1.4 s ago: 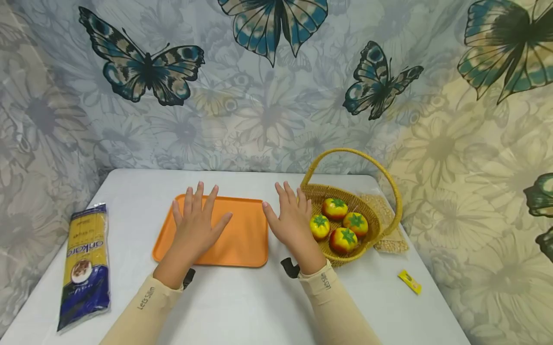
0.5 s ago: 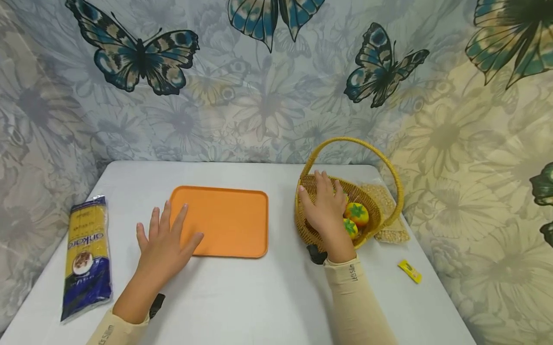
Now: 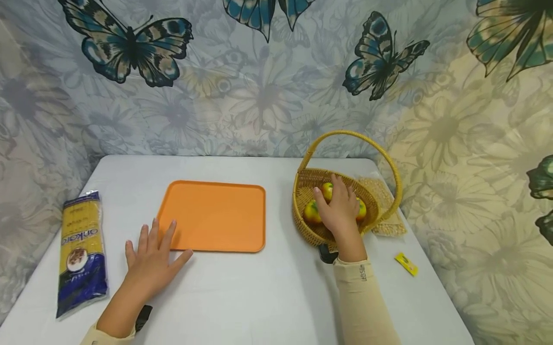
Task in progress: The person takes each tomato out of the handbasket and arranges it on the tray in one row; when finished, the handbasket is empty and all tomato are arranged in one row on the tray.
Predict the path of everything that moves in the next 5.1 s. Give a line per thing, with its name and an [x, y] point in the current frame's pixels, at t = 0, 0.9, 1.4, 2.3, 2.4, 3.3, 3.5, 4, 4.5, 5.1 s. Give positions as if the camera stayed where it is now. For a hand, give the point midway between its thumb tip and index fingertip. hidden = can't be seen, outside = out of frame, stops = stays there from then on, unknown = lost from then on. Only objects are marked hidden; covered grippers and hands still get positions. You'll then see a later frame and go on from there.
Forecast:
yellow-red tomato: [313, 213] [315, 210] [314, 210] [288, 181] [278, 181] [245, 201] stops
left hand: [190, 236] [192, 248] stops
right hand: [333, 181] [322, 199] [320, 204] [292, 176] [282, 176] [248, 198] [248, 198] [250, 194] [278, 173] [341, 165]

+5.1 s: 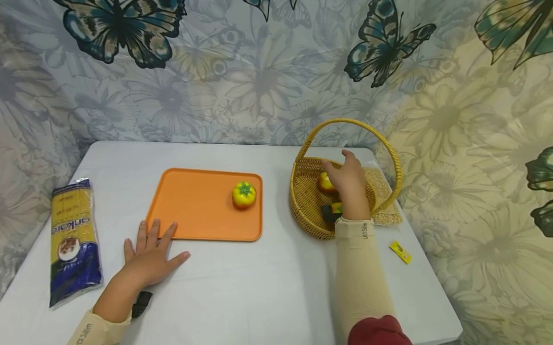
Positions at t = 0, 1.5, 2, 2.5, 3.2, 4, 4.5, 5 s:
yellow-red tomato: [327, 182] [329, 181] [332, 173] [311, 158] [213, 175] [213, 188] [220, 190] [226, 191]
right hand: [342, 155] [339, 178] [340, 168] [317, 151] [218, 171] [216, 186] [223, 187] [228, 188]

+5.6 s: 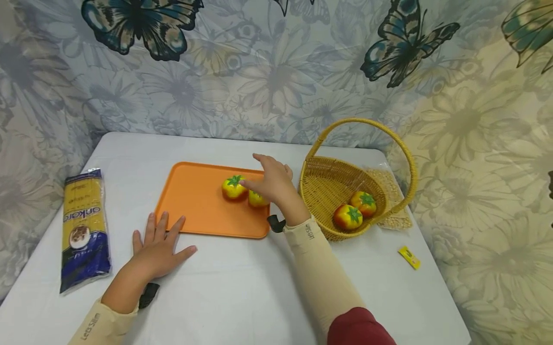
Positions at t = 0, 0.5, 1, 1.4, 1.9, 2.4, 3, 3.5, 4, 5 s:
yellow-red tomato: [347, 218] [347, 218] [347, 218] [345, 214] [344, 211] [334, 204] [334, 200] [319, 166] [233, 162] [209, 185]
right hand: [254, 168] [318, 162] [349, 189] [346, 204] [344, 200] [335, 194] [340, 193] [321, 159] [236, 159] [212, 182]

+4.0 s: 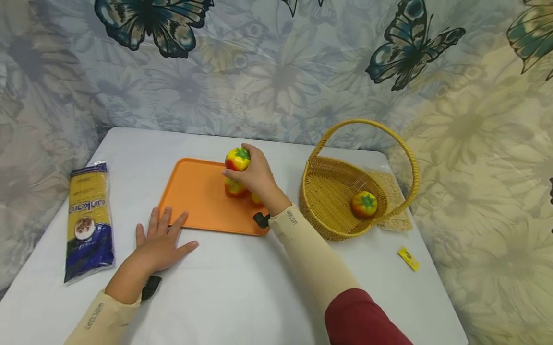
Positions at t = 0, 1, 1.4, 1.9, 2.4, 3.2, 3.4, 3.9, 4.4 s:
yellow-red tomato: [238, 160] [213, 182] stops
yellow-red tomato: [364, 204] [364, 204] [364, 204] [364, 204] [355, 198] [342, 190] [339, 188] [336, 186] [334, 178]
right hand: [240, 157] [216, 179] [246, 164] [345, 157] [362, 182] [348, 190] [346, 188] [339, 187] [338, 176]

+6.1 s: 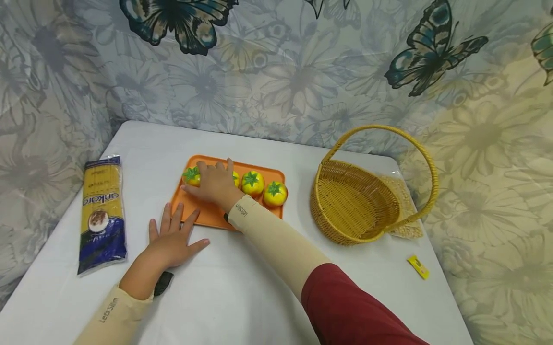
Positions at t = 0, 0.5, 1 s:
right hand: [196, 175] [220, 154] [297, 152]

